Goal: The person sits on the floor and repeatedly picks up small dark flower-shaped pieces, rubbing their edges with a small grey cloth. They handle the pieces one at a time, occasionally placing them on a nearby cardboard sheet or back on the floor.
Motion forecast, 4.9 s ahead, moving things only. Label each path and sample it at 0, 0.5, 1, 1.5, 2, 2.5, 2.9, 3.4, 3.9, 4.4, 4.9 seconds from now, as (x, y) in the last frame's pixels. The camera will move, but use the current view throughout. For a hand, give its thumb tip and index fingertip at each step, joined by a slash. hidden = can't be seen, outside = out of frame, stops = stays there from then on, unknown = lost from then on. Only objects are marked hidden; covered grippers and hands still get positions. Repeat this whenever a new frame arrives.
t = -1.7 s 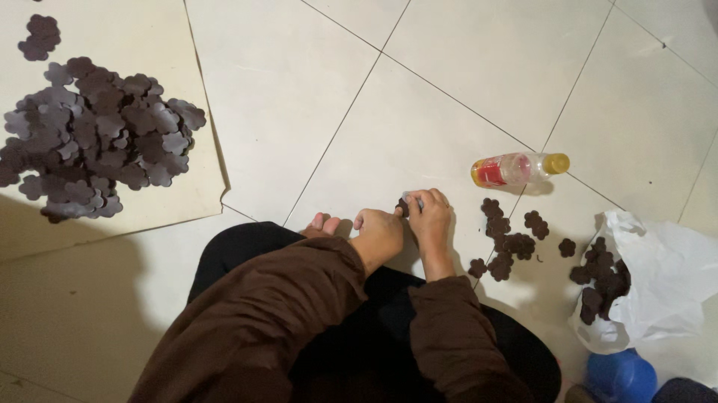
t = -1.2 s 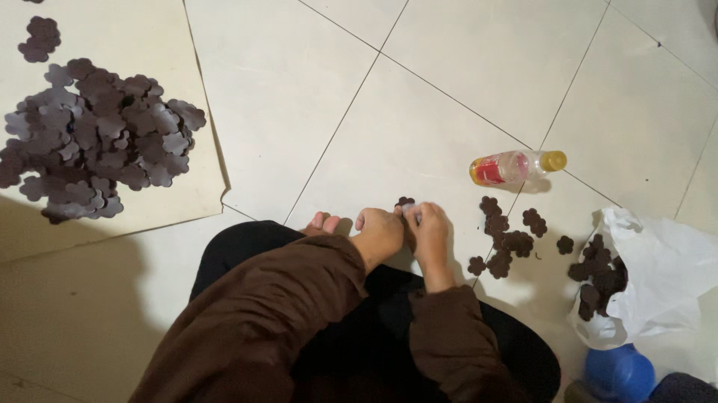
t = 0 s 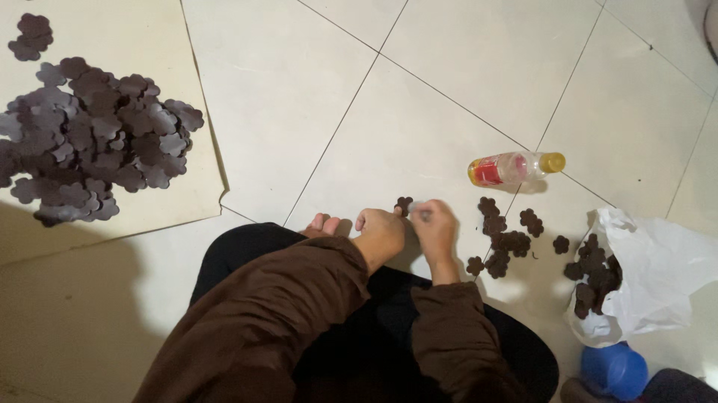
small grey cloth: (418, 209) (415, 201) (430, 196) (419, 206) (426, 213) (417, 202) (420, 196) (419, 202) (459, 215) (447, 206) (446, 206)
left hand: (385, 248)/(396, 210) (386, 248)/(395, 207) (384, 246)/(396, 204) (385, 250)/(399, 203) (387, 247)/(403, 203) (388, 246)/(407, 204) (387, 244)/(408, 204) (390, 243)/(410, 202) (416, 218)/(415, 212) (451, 209)/(439, 215) (448, 212)/(435, 215)
right hand: (416, 208)/(420, 210) (410, 199)/(413, 199) (424, 194)/(428, 190) (411, 205)/(417, 199) (420, 218)/(420, 207) (417, 203)/(422, 203) (419, 199)/(423, 199) (420, 204)/(423, 205) (467, 212)/(466, 212) (487, 203)/(496, 195) (493, 181)/(533, 164)

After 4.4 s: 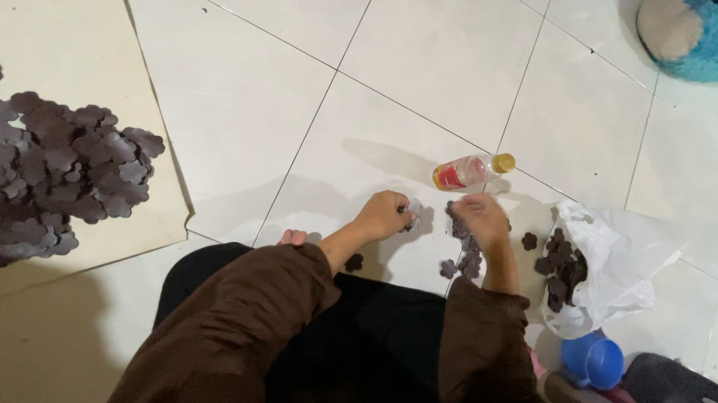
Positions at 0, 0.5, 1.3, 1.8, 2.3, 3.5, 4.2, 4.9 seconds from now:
small grey cloth: (412, 213) (411, 213) (412, 212) (411, 211) (409, 209) (431, 202) (433, 191) (423, 185)
plastic bottle with yellow cap and red label: (472, 171) (477, 176) (483, 200) (485, 196) (509, 184) stops
left hand: (416, 216)/(405, 222) (414, 218)/(402, 222) (412, 220)/(402, 221) (412, 215)/(402, 217) (410, 210)/(406, 209) (415, 191)/(416, 183) (428, 204)/(420, 204) (423, 196)/(418, 196)
right hand: (452, 206)/(461, 198) (454, 185)/(490, 166) (481, 206)/(476, 188) (473, 207)/(487, 188) (488, 189)/(526, 177) (439, 206)/(439, 192) (438, 205)/(440, 192) (431, 203)/(426, 197)

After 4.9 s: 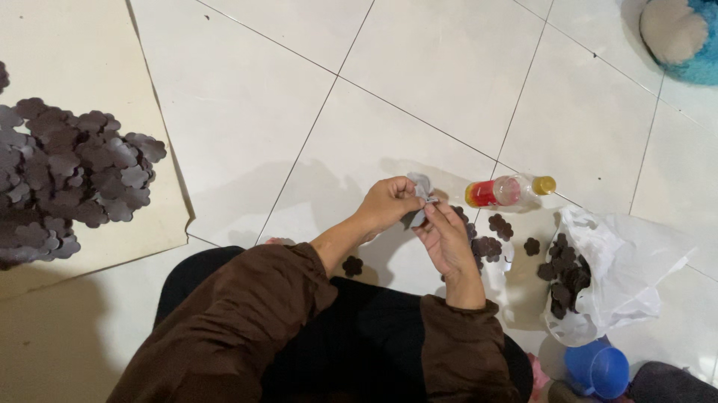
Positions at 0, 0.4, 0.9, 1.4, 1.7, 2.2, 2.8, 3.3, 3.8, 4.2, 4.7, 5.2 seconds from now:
small grey cloth: (422, 190) (425, 201) (429, 205) (429, 198) (426, 202) (421, 207) (427, 198) (428, 202) (425, 199) (427, 194) (426, 193) (437, 188)
left hand: (423, 202)/(417, 201) (414, 200)/(421, 199) (421, 201)/(425, 197) (417, 204)/(431, 174) (419, 202)/(419, 195) (416, 188)/(422, 196) (419, 202)/(429, 181) (416, 197)/(420, 193) (422, 200)/(425, 186) (416, 195)/(418, 186) (422, 193)/(421, 188) (414, 188)/(408, 192)
right hand: (430, 208)/(426, 202) (433, 208)/(434, 200) (452, 207)/(437, 194) (428, 205)/(428, 193) (435, 205)/(439, 199) (444, 212)/(438, 197) (425, 208)/(427, 187) (436, 205)/(441, 195) (436, 202)/(439, 189) (433, 206)/(439, 195) (440, 213)/(439, 193) (436, 200)/(442, 193)

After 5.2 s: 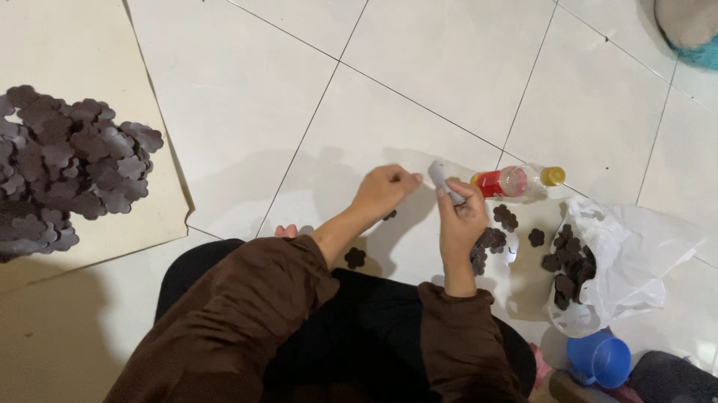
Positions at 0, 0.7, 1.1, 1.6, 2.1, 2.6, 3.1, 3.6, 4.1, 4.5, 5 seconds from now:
small grey cloth: (442, 179) (427, 176) (427, 174) (422, 178) (420, 181) (417, 189) (422, 193) (407, 187) (406, 195) (412, 194) (425, 195)
left hand: (419, 179)/(412, 183) (419, 184)/(421, 188) (416, 183)/(421, 188) (422, 175)/(416, 190) (421, 179)/(411, 190) (421, 172)/(415, 188) (425, 181)/(419, 192) (414, 175)/(409, 188) (414, 182)/(406, 193) (416, 187)/(407, 196) (426, 197)/(415, 205)
right hand: (441, 191)/(447, 185) (427, 196)/(441, 187) (418, 199)/(427, 184) (415, 201)/(422, 189) (414, 200)/(417, 194) (411, 203)/(413, 199) (421, 194)/(432, 196) (399, 207)/(409, 193) (399, 206)/(405, 200) (405, 203)/(408, 201) (418, 205)/(424, 201)

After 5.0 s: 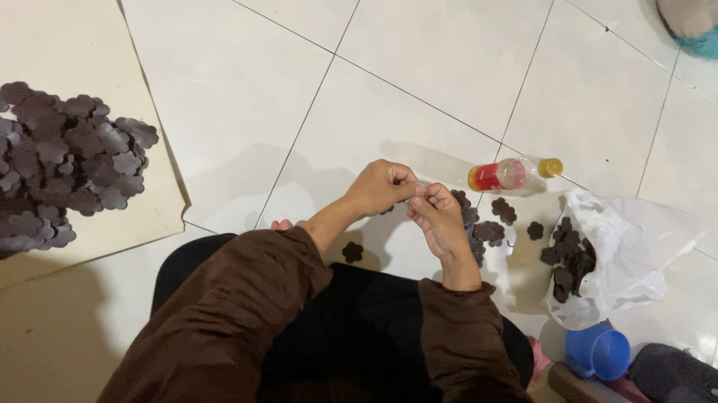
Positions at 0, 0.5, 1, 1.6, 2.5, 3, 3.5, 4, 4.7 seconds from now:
small grey cloth: (421, 188) (428, 187) (427, 185) (415, 186) (418, 189) (418, 191) (413, 190) (421, 196) (440, 191)
left hand: (422, 189)/(410, 198) (430, 193)/(426, 198) (426, 194)/(420, 192) (411, 187)/(405, 192) (412, 184)/(412, 190) (416, 188)/(410, 186) (410, 180)/(400, 189) (421, 187)/(412, 192) (364, 235)/(380, 204)
right hand: (415, 198)/(421, 194) (415, 201)/(419, 194) (433, 186)/(437, 189) (417, 195)/(421, 193) (420, 190)/(421, 186) (422, 191)/(421, 186) (409, 197)/(414, 187) (430, 192)/(430, 194) (435, 191)/(440, 187)

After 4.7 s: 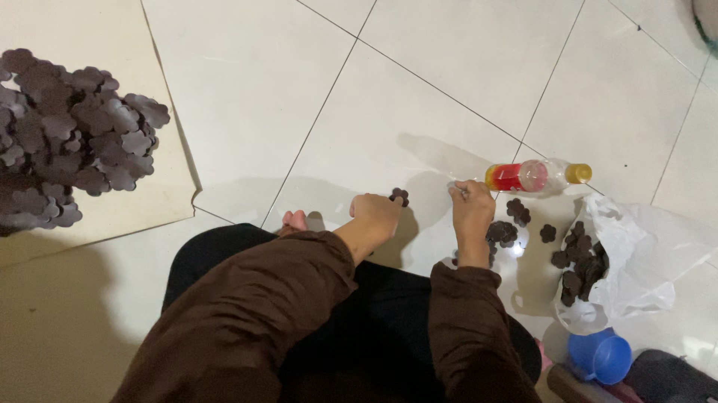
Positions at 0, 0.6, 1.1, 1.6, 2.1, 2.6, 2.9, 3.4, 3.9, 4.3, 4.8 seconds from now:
small grey cloth: (458, 189) (418, 194) (413, 185) (408, 188) (402, 192) (413, 192) (410, 197) (413, 196) (405, 194) (414, 189) (416, 203)
right hand: (452, 189)/(458, 185) (416, 194)/(417, 191) (410, 185)/(414, 185) (404, 187)/(408, 186) (400, 189)/(403, 188) (407, 190)/(411, 189) (406, 196)/(411, 195) (409, 193)/(415, 192) (404, 190)/(406, 189) (408, 187)/(413, 188) (408, 201)/(414, 199)

